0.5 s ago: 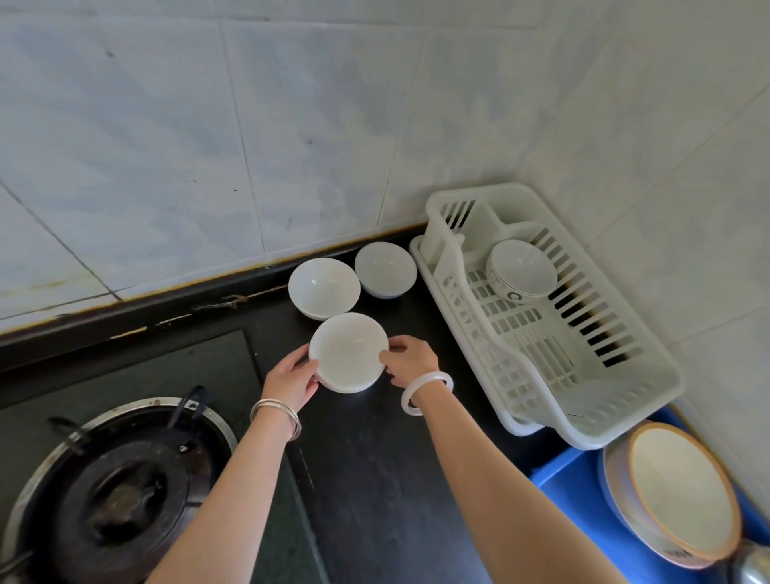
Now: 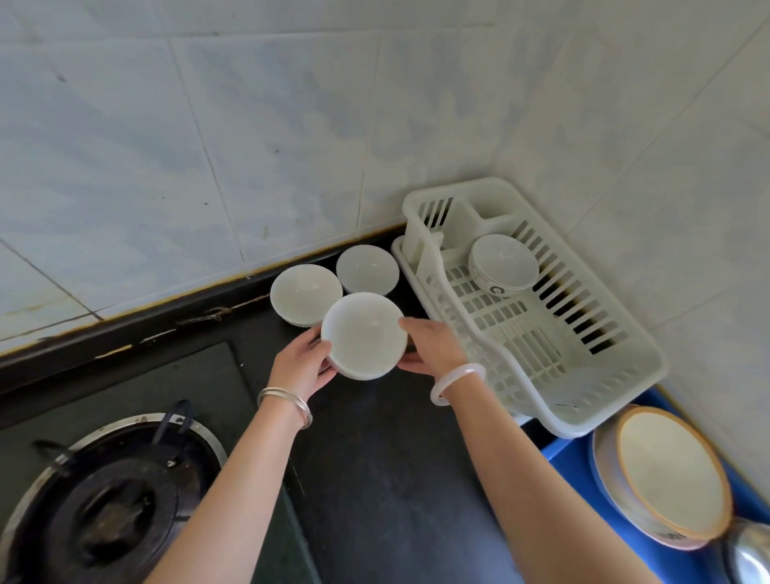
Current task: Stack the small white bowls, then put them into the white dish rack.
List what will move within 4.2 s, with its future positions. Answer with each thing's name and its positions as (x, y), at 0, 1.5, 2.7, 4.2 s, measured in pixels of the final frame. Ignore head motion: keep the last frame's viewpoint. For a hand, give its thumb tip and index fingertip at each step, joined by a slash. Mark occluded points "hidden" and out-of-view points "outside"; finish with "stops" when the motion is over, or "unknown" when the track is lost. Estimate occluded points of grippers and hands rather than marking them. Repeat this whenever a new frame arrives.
stack of small white bowls: (363, 336) (567, 337) stops
small white bowl: (367, 270) (367, 270) (367, 271) (307, 289)
left hand: (329, 344)/(330, 323) (536, 336)/(538, 319) (294, 317)/(266, 299) (278, 302)/(273, 288)
right hand: (399, 320)/(399, 321) (599, 329)/(594, 346) (384, 286)/(385, 295) (340, 290)/(340, 289)

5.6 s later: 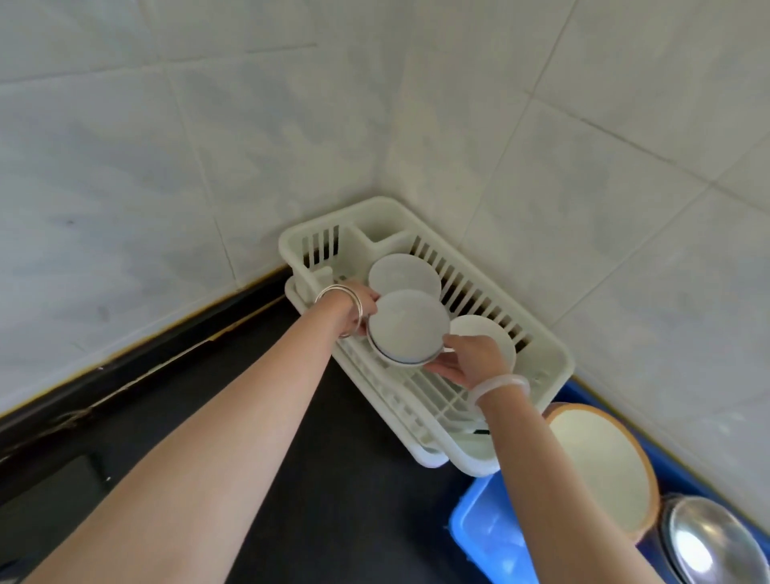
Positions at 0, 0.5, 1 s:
shallow white bowl: (407, 338) (402, 353) (400, 352)
small white bowl: (409, 325) (404, 342) (401, 341)
left hand: (372, 314)/(388, 300) (368, 329)/(382, 322) (384, 309)/(385, 313)
right hand: (440, 341)/(436, 345) (428, 364)/(425, 368) (431, 364)/(427, 372)

